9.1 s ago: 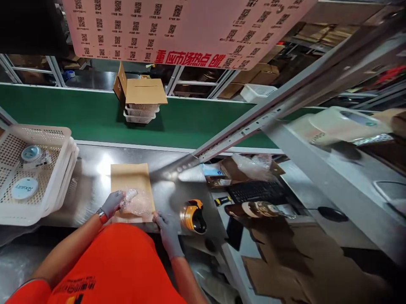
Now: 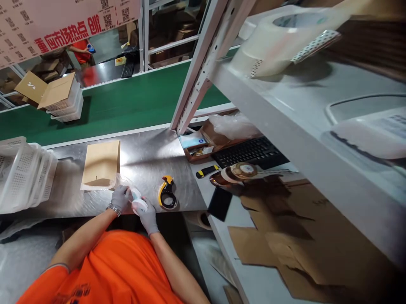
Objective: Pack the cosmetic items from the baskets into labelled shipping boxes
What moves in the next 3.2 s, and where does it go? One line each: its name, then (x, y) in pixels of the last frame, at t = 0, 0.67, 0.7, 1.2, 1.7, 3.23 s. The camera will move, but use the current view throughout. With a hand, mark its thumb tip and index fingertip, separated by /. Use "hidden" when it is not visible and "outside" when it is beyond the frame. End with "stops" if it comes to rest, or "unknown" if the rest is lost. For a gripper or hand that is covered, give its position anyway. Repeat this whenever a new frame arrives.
clear bubble wrap pouch: (131, 193) (132, 194) (132, 194) (130, 194) (131, 194) (111, 192)
round jar with blue lid: (135, 195) (135, 194) (135, 194) hidden hidden (108, 188)
round white cosmetic compact: (140, 205) (140, 202) (140, 202) (138, 200) (143, 195) (121, 200)
left hand: (128, 190)/(130, 189) (130, 196)/(133, 197) (130, 196)/(133, 196) (129, 195)/(132, 197) (126, 185)/(130, 185) (88, 175)/(90, 175)

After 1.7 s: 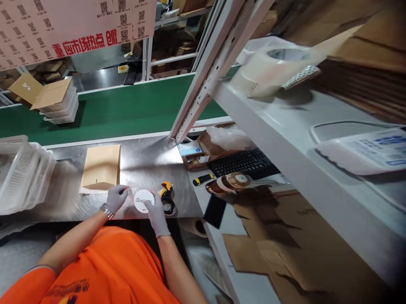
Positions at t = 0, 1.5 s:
clear bubble wrap pouch: (131, 198) (111, 196)
round white cosmetic compact: (143, 200) (121, 204)
left hand: (127, 189)/(130, 189) (87, 177)/(89, 177)
right hand: (144, 199)/(148, 190) (120, 194)/(121, 196)

